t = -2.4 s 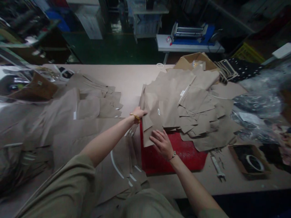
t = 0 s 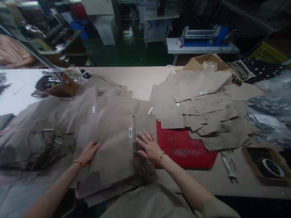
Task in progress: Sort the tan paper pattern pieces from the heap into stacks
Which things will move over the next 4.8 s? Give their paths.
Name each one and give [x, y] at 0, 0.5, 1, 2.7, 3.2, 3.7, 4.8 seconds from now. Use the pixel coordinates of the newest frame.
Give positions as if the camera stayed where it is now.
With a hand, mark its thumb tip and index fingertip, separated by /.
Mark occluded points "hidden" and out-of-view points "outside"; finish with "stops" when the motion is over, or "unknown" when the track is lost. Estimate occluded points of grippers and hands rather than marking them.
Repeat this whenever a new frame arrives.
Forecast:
tan pattern piece with white label: [122, 139] [115, 137] [111, 136] hidden hidden hidden hidden
tan pattern piece with white label: [170, 109] [170, 109] [174, 104] [93, 143] [93, 143] [93, 143] hidden
tan pattern piece with white label: hidden hidden hidden [174, 103] [178, 99] [153, 114] [77, 159]
right hand: [139, 152]/[137, 139] [155, 113]/[156, 109] [181, 94]/[180, 93] [154, 136]/[152, 125] [175, 123]/[173, 117] [159, 125]/[158, 113] [91, 155]/[99, 146]

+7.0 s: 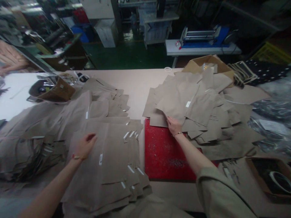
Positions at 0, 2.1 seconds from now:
tan pattern piece with white label: [183, 103] [109, 136]
left hand: [96, 137]/[95, 135] [131, 111]/[128, 113]
right hand: [168, 121]/[166, 118] [167, 103]/[167, 105]

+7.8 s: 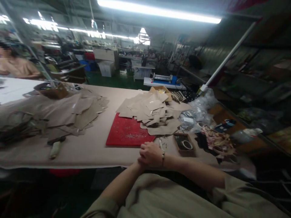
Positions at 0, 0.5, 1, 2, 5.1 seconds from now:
tan pattern piece with white label: [149, 102] [149, 102] [141, 105] [120, 111] [100, 128]
tan pattern piece with white label: hidden hidden hidden [126, 87] [91, 114]

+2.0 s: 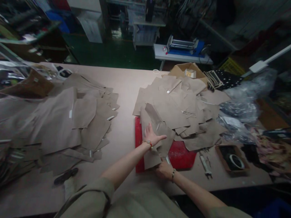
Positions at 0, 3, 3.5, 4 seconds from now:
tan pattern piece with white label: [156, 136] [130, 170] hidden hidden
tan pattern piece with white label: [167, 94] [109, 149] [111, 139] [111, 139]
tan pattern piece with white label: hidden [164, 95] [159, 93] [150, 120]
left hand: [163, 135]/[148, 122] [87, 156]/[85, 157] [113, 119]/[110, 121] [149, 115]/[148, 113]
right hand: [154, 173]/[152, 172] [151, 108]/[154, 103] [151, 104]/[149, 100] [151, 143]/[145, 140]

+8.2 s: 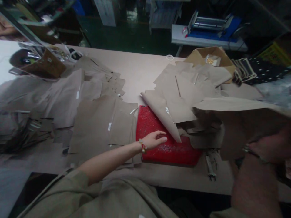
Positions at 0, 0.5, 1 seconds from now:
tan pattern piece with white label: [243, 124] [122, 141] [117, 139]
right hand: outside [113, 174]/[101, 172] [152, 144]/[160, 134]

